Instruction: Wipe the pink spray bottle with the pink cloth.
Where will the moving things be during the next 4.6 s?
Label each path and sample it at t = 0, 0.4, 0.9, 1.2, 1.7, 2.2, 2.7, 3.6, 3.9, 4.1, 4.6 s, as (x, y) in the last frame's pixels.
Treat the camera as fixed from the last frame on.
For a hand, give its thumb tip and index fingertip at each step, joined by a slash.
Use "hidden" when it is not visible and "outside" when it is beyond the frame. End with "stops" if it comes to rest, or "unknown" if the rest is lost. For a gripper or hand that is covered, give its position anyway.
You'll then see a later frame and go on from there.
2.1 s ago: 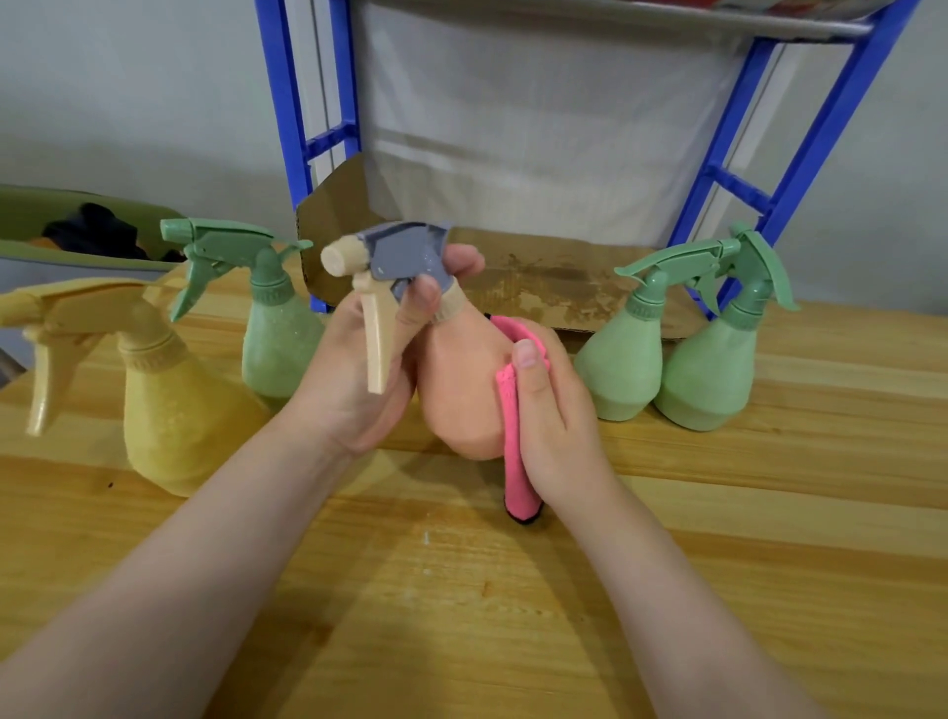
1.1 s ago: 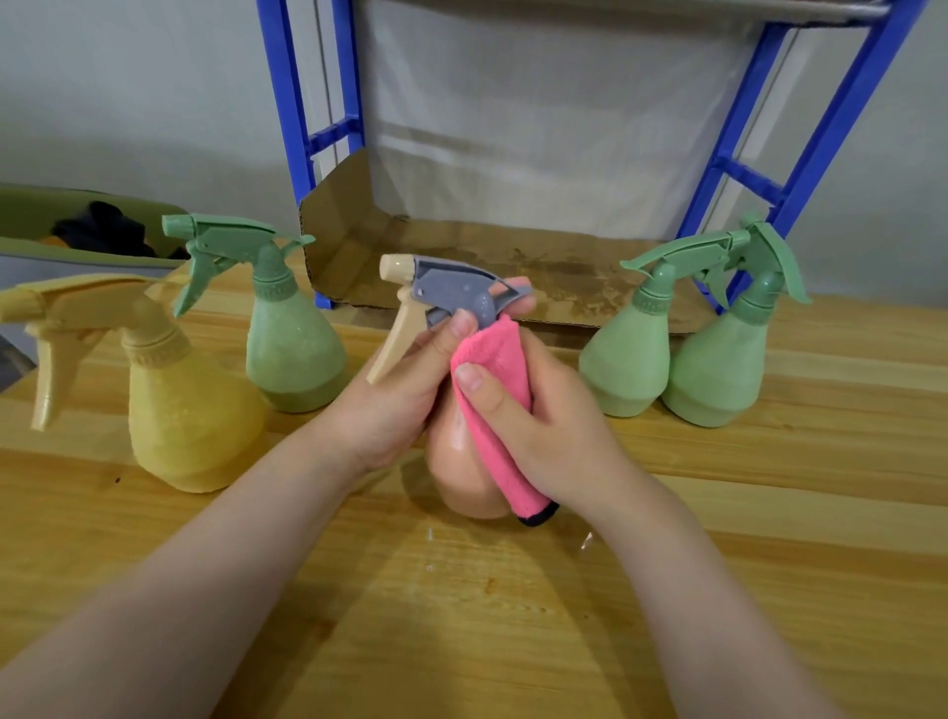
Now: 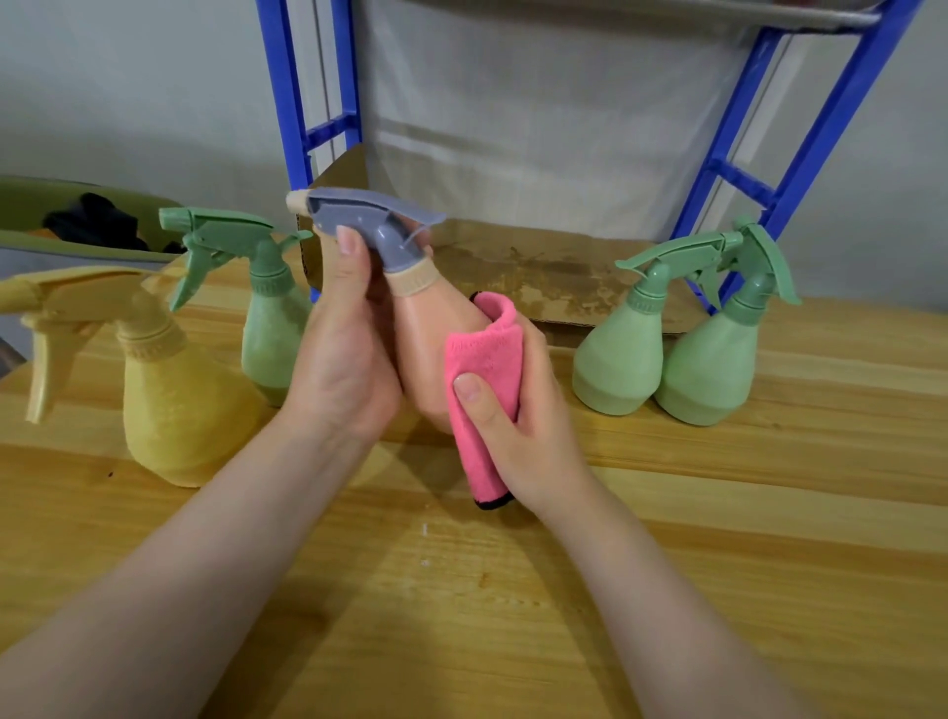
pink spray bottle: (431, 329) (436, 333) (450, 435) (521, 293) (469, 314) (420, 320) (442, 424) (454, 339) (424, 327) (417, 314) (444, 362)
pink cloth with black trim: (483, 385) (501, 396) (484, 399) (517, 376) (487, 383) (481, 403) (482, 410) (488, 398) (491, 409) (507, 397) (531, 364)
left hand: (353, 225)/(407, 218) (356, 218)/(431, 223) (468, 269)/(536, 301) (512, 317)/(537, 299) (460, 289)/(471, 260) (337, 235)/(391, 235) (459, 292)/(513, 305) (425, 259)/(470, 257) (352, 229)/(398, 223) (316, 221)/(370, 218) (434, 258)/(465, 289)
right hand: (456, 369)/(485, 299) (480, 351)/(483, 304) (451, 350)/(463, 318) (488, 327)/(516, 308) (449, 366)/(499, 300) (473, 367)/(500, 303) (444, 374)/(453, 338) (457, 370)/(479, 328) (477, 365)/(489, 308) (504, 351)/(503, 313) (527, 326)/(559, 268)

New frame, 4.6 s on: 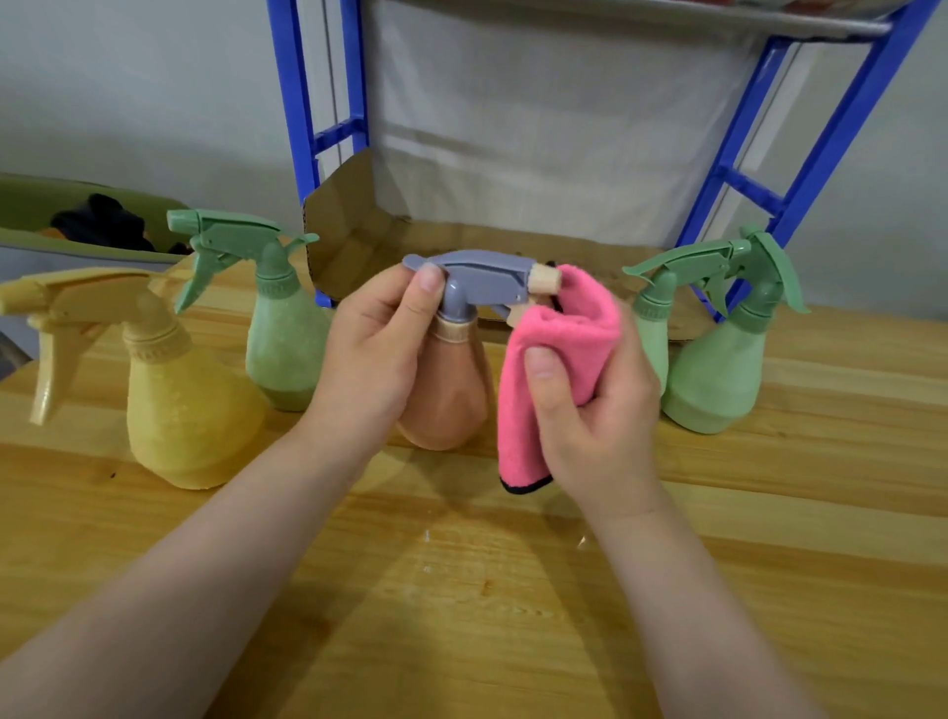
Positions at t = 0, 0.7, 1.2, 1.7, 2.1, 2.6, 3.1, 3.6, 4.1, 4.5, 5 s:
pink spray bottle: (449, 368) (479, 402) (475, 386) (457, 366) (447, 360) (494, 357) (488, 344) (484, 344) (483, 345) (510, 364) (506, 471)
pink cloth with black trim: (536, 371) (541, 383) (581, 402) (532, 386) (567, 350) (547, 370) (564, 363) (567, 368) (575, 379) (595, 366) (654, 383)
left hand: (440, 263)/(470, 294) (512, 336)/(518, 320) (496, 316)/(508, 303) (469, 297)/(478, 275) (461, 300)/(460, 291) (508, 360)/(504, 340) (507, 352)/(493, 343) (502, 348)/(494, 333) (511, 352)/(487, 321) (537, 378)/(523, 331) (537, 424)/(550, 401)
right hand: (533, 332)/(566, 274) (529, 290)/(504, 342) (546, 302)/(529, 359) (512, 316)/(499, 334) (572, 309)/(586, 278) (500, 339)/(548, 356) (568, 306)/(552, 316) (574, 302)/(579, 385) (580, 273)/(543, 341) (586, 273)/(551, 317) (615, 278)/(580, 338)

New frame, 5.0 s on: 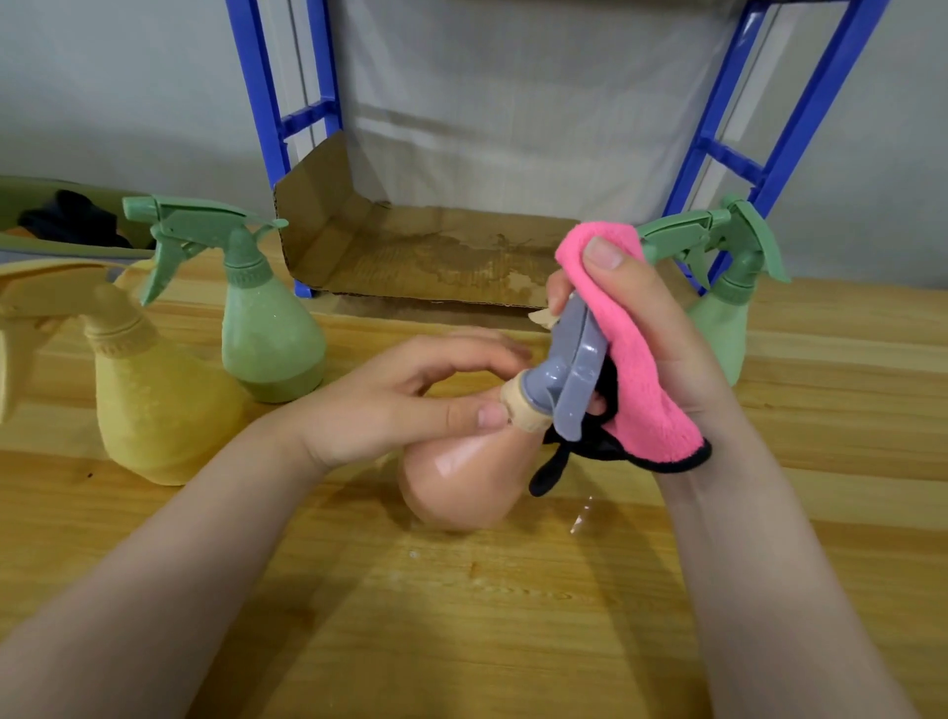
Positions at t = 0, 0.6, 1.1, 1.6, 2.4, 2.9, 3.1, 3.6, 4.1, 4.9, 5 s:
pink spray bottle: (486, 452) (477, 406) (469, 371) (482, 367) (453, 354) (438, 331) (434, 333) (413, 306) (426, 324) (471, 345) (476, 332)
pink cloth with black trim: (630, 356) (624, 313) (532, 345) (546, 344) (521, 364) (541, 387) (554, 391) (532, 346) (482, 430) (532, 425) (555, 407)
left hand: (513, 403)/(531, 381) (511, 357)/(500, 342) (510, 368)/(513, 317) (517, 372)/(511, 336) (486, 347)/(483, 331) (471, 330)/(455, 302) (473, 321)/(455, 298) (385, 241)/(390, 228) (349, 247)/(378, 249) (451, 291)/(443, 261) (455, 280)/(451, 249)
right hand: (585, 248)/(555, 314) (741, 200)/(584, 225) (475, 310)/(529, 262) (543, 274)/(524, 290) (478, 311)/(489, 309) (503, 296)/(485, 348) (507, 298)/(498, 334) (567, 270)/(535, 274) (536, 314)/(439, 321) (530, 310)/(500, 374) (560, 295)/(529, 372)

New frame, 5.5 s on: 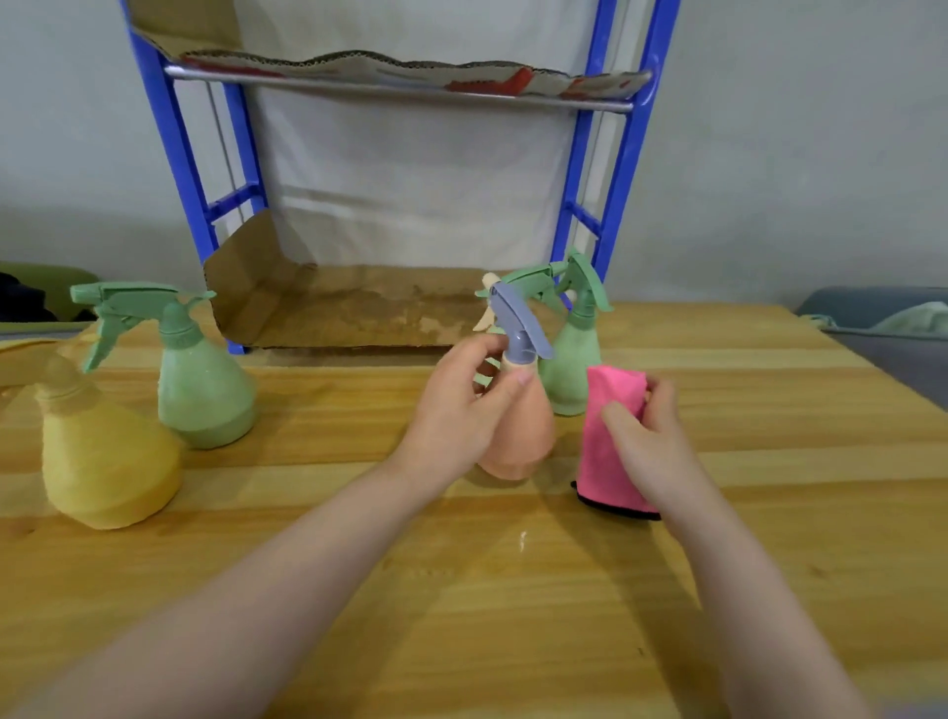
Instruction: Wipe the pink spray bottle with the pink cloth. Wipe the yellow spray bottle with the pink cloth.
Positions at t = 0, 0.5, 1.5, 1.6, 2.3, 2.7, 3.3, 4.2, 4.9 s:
pink spray bottle: (518, 411) (575, 404) stops
pink cloth with black trim: (610, 445) (680, 450) (386, 469) (320, 465) (219, 473) (254, 477) (388, 387) (341, 402) (325, 421)
yellow spray bottle: (92, 445) (92, 445) (92, 445) (92, 445) (90, 450) (108, 448) (316, 394) (325, 438) (240, 371)
left hand: (526, 368)/(516, 345) (590, 367)/(581, 344) (220, 407)/(230, 392) (99, 429)/(113, 418) (74, 401)/(49, 394) (82, 386)/(78, 400) (284, 329)/(299, 317) (306, 365)/(324, 354) (128, 312)/(183, 297)
right hand: (603, 400)/(619, 382) (664, 428)/(690, 395) (394, 431)/(399, 420) (325, 433)/(344, 421) (232, 445)/(216, 426) (272, 442)/(262, 423) (392, 337)/(386, 327) (322, 371)/(317, 388) (280, 429)/(325, 356)

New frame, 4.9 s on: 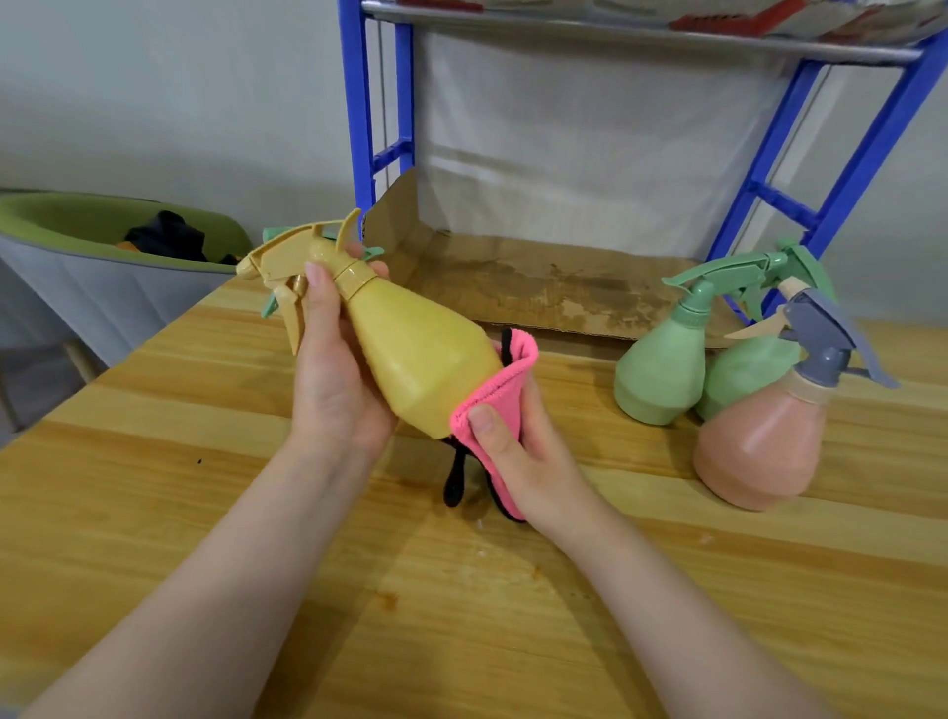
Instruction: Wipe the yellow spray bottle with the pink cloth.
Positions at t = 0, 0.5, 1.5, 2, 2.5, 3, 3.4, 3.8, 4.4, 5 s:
pink cloth with black trim: (496, 408) (516, 407) (522, 390) (524, 407) (522, 412) (522, 414) (516, 397) (524, 405) (512, 425) (533, 401)
yellow spray bottle: (407, 338) (480, 430) (500, 366) (457, 344) (463, 368) (512, 449) (522, 346) (485, 381) (477, 397) (511, 447)
left hand: (320, 261)/(370, 251) (499, 341)/(521, 341) (519, 369)/(516, 309) (371, 277)/(395, 252) (419, 294)/(453, 272) (510, 355)/(532, 332) (500, 347)/(521, 335) (401, 289)/(447, 288) (409, 294)/(453, 287) (514, 350)/(530, 343)
right hand: (463, 412)/(492, 334) (476, 409)/(476, 356) (471, 384)/(507, 332) (485, 396)/(518, 319) (484, 395)/(498, 325) (475, 408)/(484, 370) (479, 388)/(501, 362) (478, 401)/(492, 337) (475, 408)/(471, 361) (495, 369)/(496, 349)

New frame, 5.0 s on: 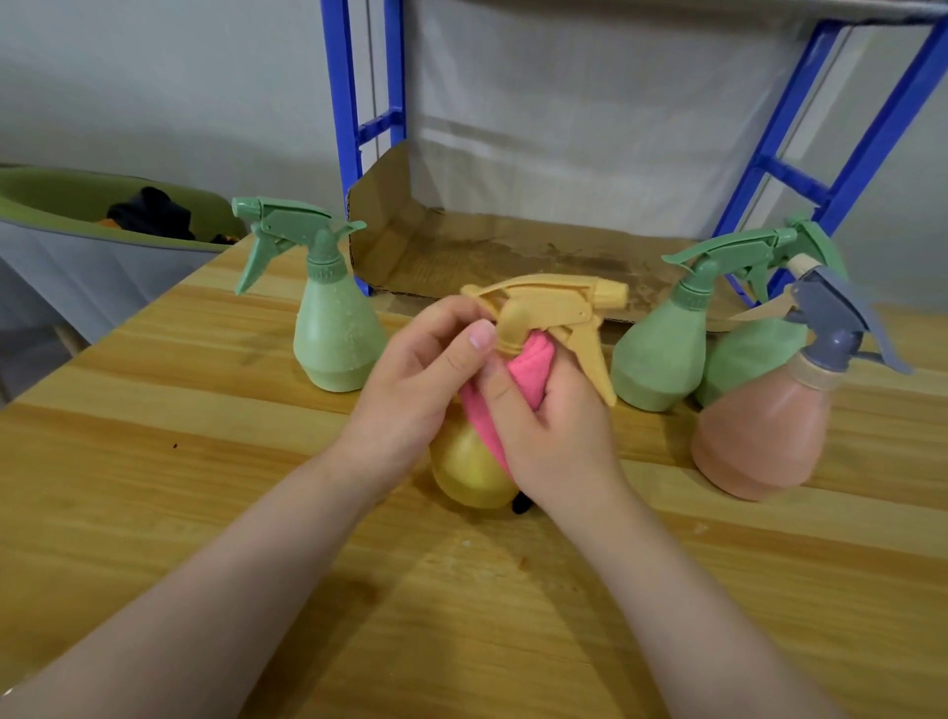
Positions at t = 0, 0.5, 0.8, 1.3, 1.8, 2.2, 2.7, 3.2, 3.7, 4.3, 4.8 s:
pink cloth with black trim: (518, 385) (519, 385) (496, 397) (500, 415) (493, 424) (510, 402) (508, 400) (495, 444) (502, 436) (542, 417) (546, 450)
yellow spray bottle: (468, 437) (477, 407) (465, 363) (423, 337) (443, 409) (454, 426) (455, 368) (419, 339) (456, 451) (485, 323) (501, 341)
left hand: (498, 330)/(516, 322) (520, 357)/(527, 318) (465, 309)/(470, 291) (331, 240)/(382, 241) (466, 304)/(501, 305) (480, 353)/(526, 323) (457, 297)/(482, 276) (337, 239)/(395, 233) (506, 333)/(515, 323) (437, 197)/(459, 210) (456, 238)/(494, 250)
right hand: (478, 351)/(481, 329) (484, 361)/(494, 338) (441, 387)/(475, 324) (465, 388)/(480, 321) (443, 403)/(454, 339) (460, 371)/(469, 343) (460, 384)/(485, 321) (482, 368)/(479, 323) (464, 378)/(475, 369) (574, 315)/(519, 313) (584, 312)/(495, 338)

